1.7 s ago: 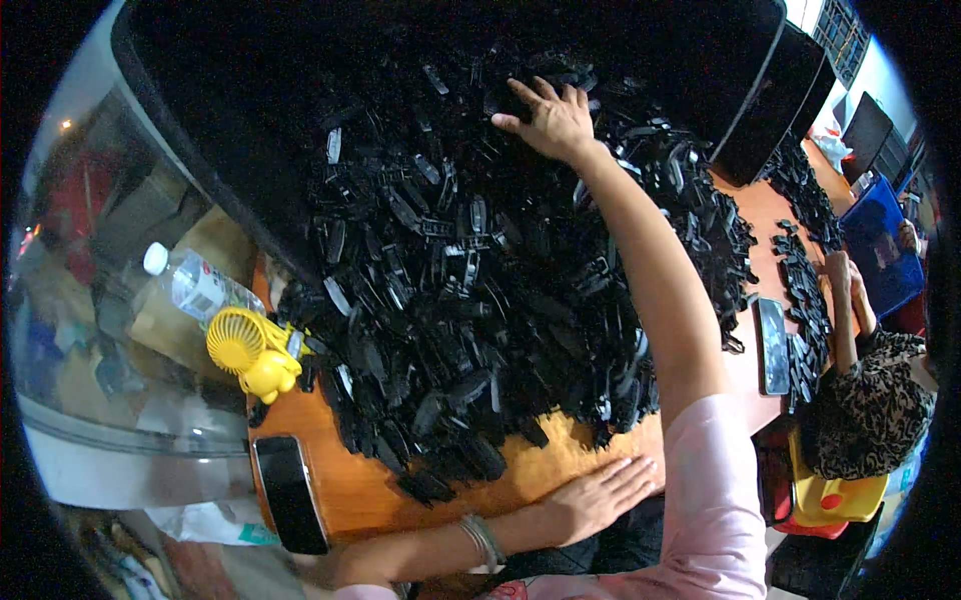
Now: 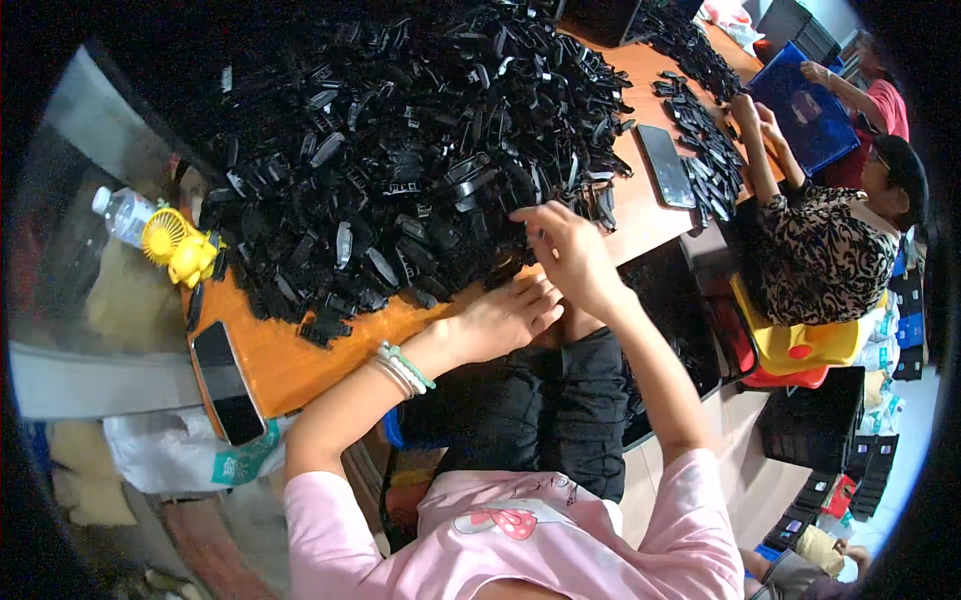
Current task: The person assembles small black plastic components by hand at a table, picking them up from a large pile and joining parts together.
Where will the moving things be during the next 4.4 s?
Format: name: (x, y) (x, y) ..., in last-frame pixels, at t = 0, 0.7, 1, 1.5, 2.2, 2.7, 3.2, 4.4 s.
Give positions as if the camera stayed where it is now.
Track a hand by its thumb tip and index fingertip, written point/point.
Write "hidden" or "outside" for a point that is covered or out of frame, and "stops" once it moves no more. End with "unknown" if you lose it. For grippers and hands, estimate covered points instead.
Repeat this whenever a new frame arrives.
black plastic clip cover: hidden hidden hidden (427, 308) (471, 369) (471, 377) (485, 381) hidden
black plastic clip frame: hidden (522, 255) (522, 254) (491, 303) (489, 357) (489, 373) (493, 383) hidden
black plastic clip cover: hidden hidden hidden hidden (496, 294) (496, 294) (496, 294) (478, 368)
left hand: (528, 321)/(553, 301) (502, 327)/(512, 305) (498, 328)/(506, 306) (437, 295)/(426, 301) (470, 377)/(461, 344) (476, 383)/(462, 362) (475, 389)/(478, 364) (475, 380)/(469, 346)
right hand: (522, 221)/(511, 210) (506, 255)/(509, 245) (515, 259)/(518, 249) (493, 310)/(493, 298) (493, 367)/(484, 336) (495, 386)/(484, 355) (489, 394)/(490, 364) (511, 366)/(499, 338)

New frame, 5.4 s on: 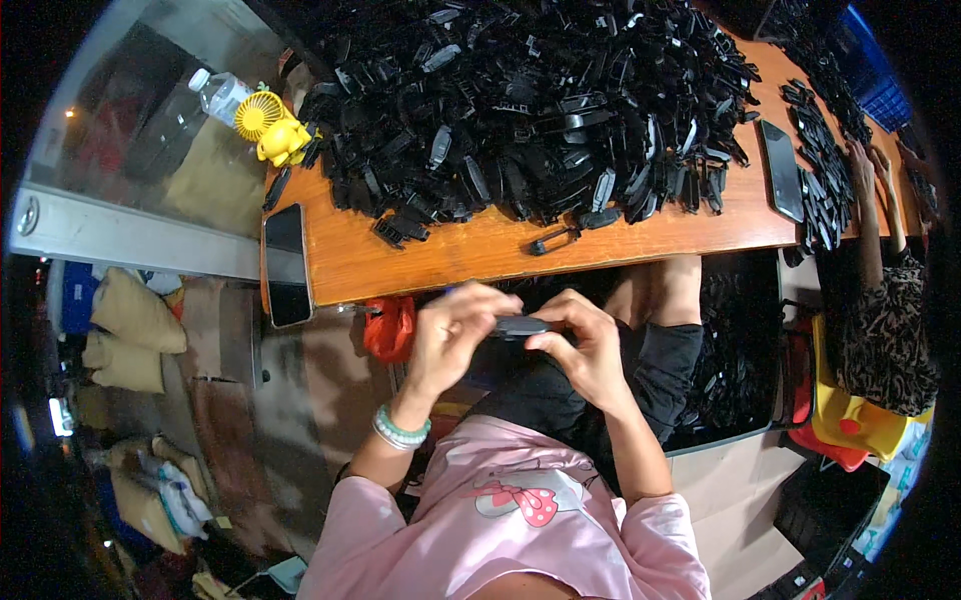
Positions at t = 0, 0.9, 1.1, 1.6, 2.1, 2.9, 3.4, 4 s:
black plastic clip frame: (553, 240) (562, 308) (556, 326) (536, 323) (535, 328) hidden hidden hidden
black plastic clip cover: hidden hidden hidden hidden hidden hidden (587, 275) (594, 302)
black plastic clip frame: hidden hidden hidden hidden hidden hidden (698, 201) (647, 290)
left hand: (485, 297)/(500, 293) (515, 332)/(513, 297) (519, 334)/(516, 303) (520, 332)/(514, 308) (516, 333)/(528, 302) (557, 204)/(555, 196) (582, 277)/(588, 259) (591, 312)/(594, 288)
right hand: (524, 340)/(535, 313) (562, 312)/(569, 259) (558, 336)/(547, 295) (539, 343)/(531, 300) (531, 331)/(538, 312) (641, 206)/(653, 216) (683, 201)/(691, 192) (635, 296)/(633, 265)

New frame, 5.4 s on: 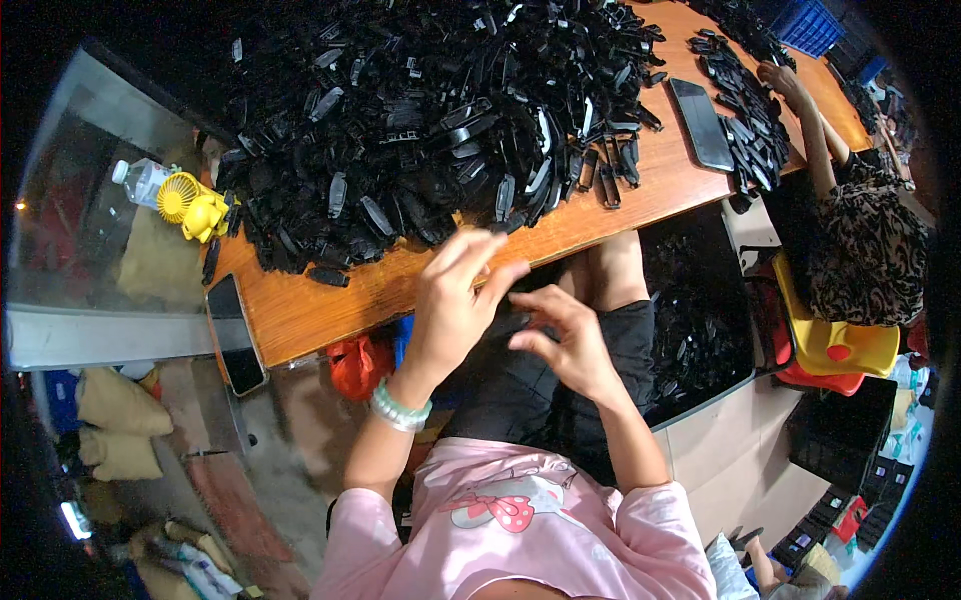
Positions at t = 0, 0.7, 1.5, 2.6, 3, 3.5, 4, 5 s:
black plastic clip cover: hidden (488, 268) (518, 314) hidden hidden hidden hidden hidden
black plastic clip frame: (608, 186) (614, 195) (540, 312) hidden hidden hidden hidden hidden
black plastic clip cover: hidden (508, 224) (508, 224) (508, 224) (506, 232) (521, 280) (528, 308) (542, 311)
black plastic clip frame: hidden hidden (630, 162) (630, 162) (631, 160) (607, 249) (557, 309) (563, 313)
left hand: (520, 261)/(506, 235) (476, 263)/(483, 247) (522, 326)/(514, 297) (501, 237)/(496, 222) (510, 239)/(497, 225) (529, 297)/(527, 262) (528, 317)/(525, 287) (536, 320)/(527, 296)
right hand: (514, 332)/(517, 305) (613, 211)/(622, 204) (544, 335)/(534, 293) (520, 305)/(523, 285) (640, 168)/(652, 167) (589, 252)/(596, 228) (551, 324)/(545, 291) (559, 328)/(560, 293)

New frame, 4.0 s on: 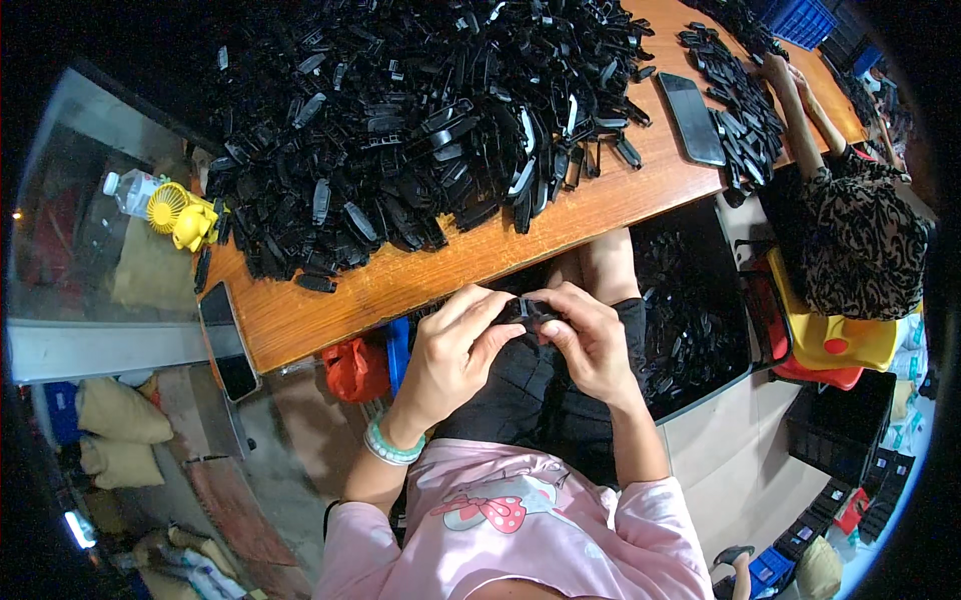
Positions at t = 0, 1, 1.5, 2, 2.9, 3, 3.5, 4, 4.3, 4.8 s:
black plastic clip cover: (476, 214) (476, 214) (476, 214) (476, 209) (499, 296) (499, 300) (490, 325) (486, 321) (493, 333) hidden
black plastic clip frame: (626, 151) (626, 151) (626, 151) (626, 151) (629, 171) (602, 216) (508, 328) (495, 327) (500, 343) hidden
left hand: (514, 319)/(510, 289) (522, 322)/(513, 299) (522, 304)/(524, 281) (487, 231)/(481, 221) (500, 304)/(502, 283) (503, 310)/(504, 294) (496, 337)/(486, 307) (506, 330)/(496, 301) (487, 332)/(491, 307) (413, 206)/(423, 175)
right hand: (538, 325)/(532, 293) (548, 329)/(547, 295) (533, 314)/(534, 276) (539, 296)/(536, 275) (637, 185)/(631, 168) (609, 215)/(595, 193) (526, 338)/(510, 295) (520, 334)/(500, 293) (501, 350)/(508, 317) (506, 297)/(500, 275)

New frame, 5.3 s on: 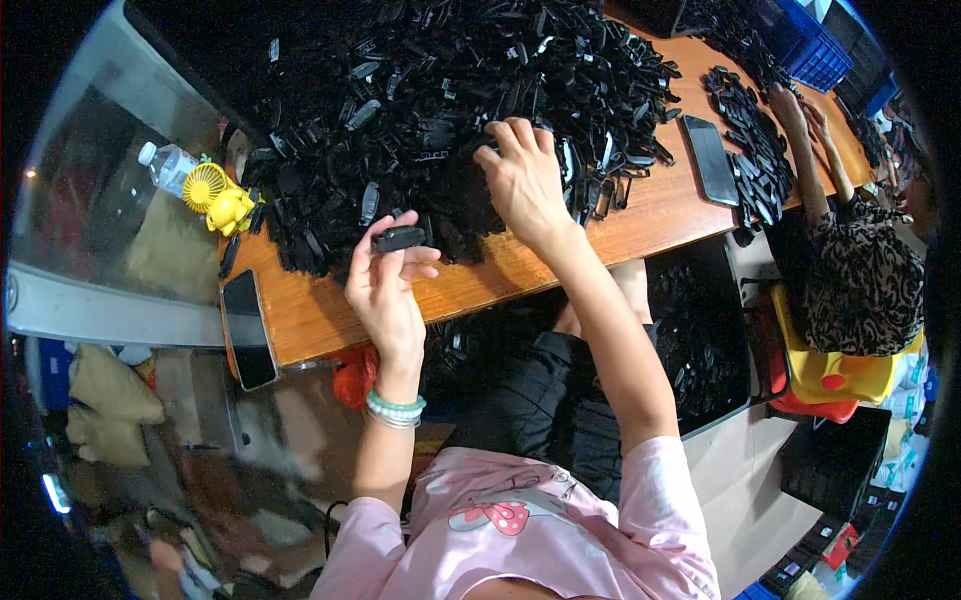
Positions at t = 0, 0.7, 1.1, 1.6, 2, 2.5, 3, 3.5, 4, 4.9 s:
black plastic clip cover: (399, 238) (474, 316) (479, 311) (492, 340) hidden hidden hidden hidden hidden hidden
black plastic clip frame: (493, 147) (494, 317) (489, 315) (501, 340) hidden hidden hidden hidden hidden hidden
black plastic clip cover: hidden hidden hidden hidden (419, 243) (450, 280) (468, 304) (492, 321) (490, 313) hidden
black plastic clip frame: hidden hidden hidden hidden hidden (505, 130) (522, 269) (512, 321) (501, 316) hidden
left hand: (390, 237)/(390, 208) (477, 320)/(467, 294) (494, 313)/(485, 288) (456, 270)/(449, 257) (427, 232)/(416, 232) (440, 275)/(449, 266) (453, 295)/(479, 284) (486, 339)/(483, 306) (503, 318)/(498, 293) (446, 247)/(463, 226)
right hand: (493, 165)/(482, 150) (501, 337)/(489, 291) (499, 334)/(494, 285) (506, 340)/(505, 318) (503, 141)/(503, 132) (507, 122)/(501, 115) (519, 271)/(509, 236) (514, 336)/(503, 293) (510, 335)/(504, 288) (515, 156)/(512, 138)

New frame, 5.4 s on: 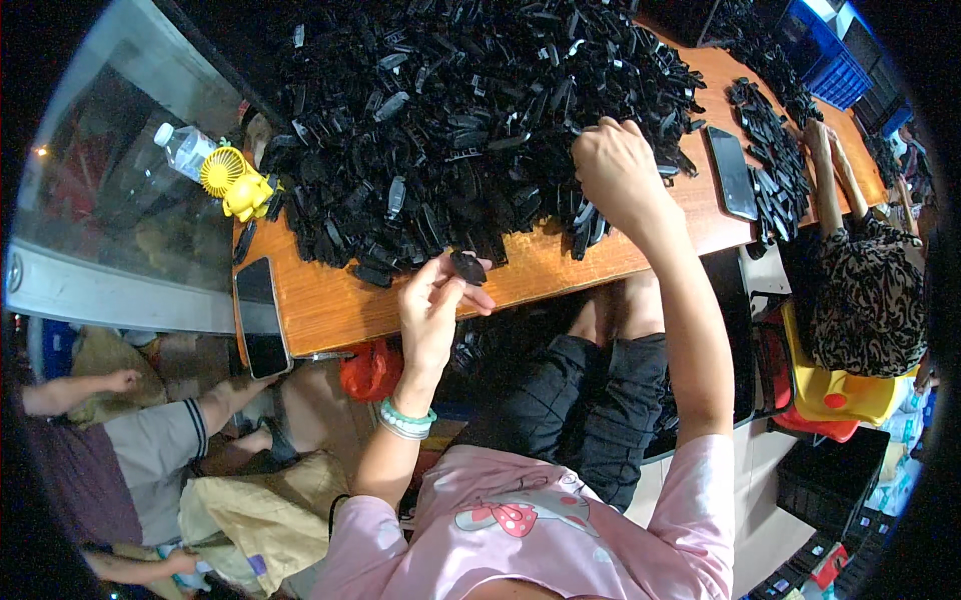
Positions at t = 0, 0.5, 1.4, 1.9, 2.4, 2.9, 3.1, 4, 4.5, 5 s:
black plastic clip cover: (468, 268) (483, 291) (488, 277) (493, 282) (500, 285) (494, 314) (500, 325) (500, 324) (518, 332) hidden
black plastic clip frame: hidden hidden hidden (553, 133) (548, 121) (520, 317) (530, 321) (511, 327) (525, 338) hidden
left hand: (461, 270)/(469, 251) (487, 285)/(495, 279) (493, 277)/(502, 269) (496, 284)/(499, 269) (504, 290)/(504, 275) (495, 326)/(490, 300) (500, 335)/(492, 305) (513, 330)/(508, 315) (503, 321)/(512, 301) (490, 268)/(498, 256)
right hand: (585, 152)/(585, 161) (564, 159)/(561, 141) (528, 135)/(509, 130) (536, 142)/(539, 121) (539, 125)/(532, 86) (526, 329)/(509, 295) (530, 338)/(521, 303) (516, 340)/(516, 298) (526, 344)/(522, 322) (516, 145)/(513, 129)

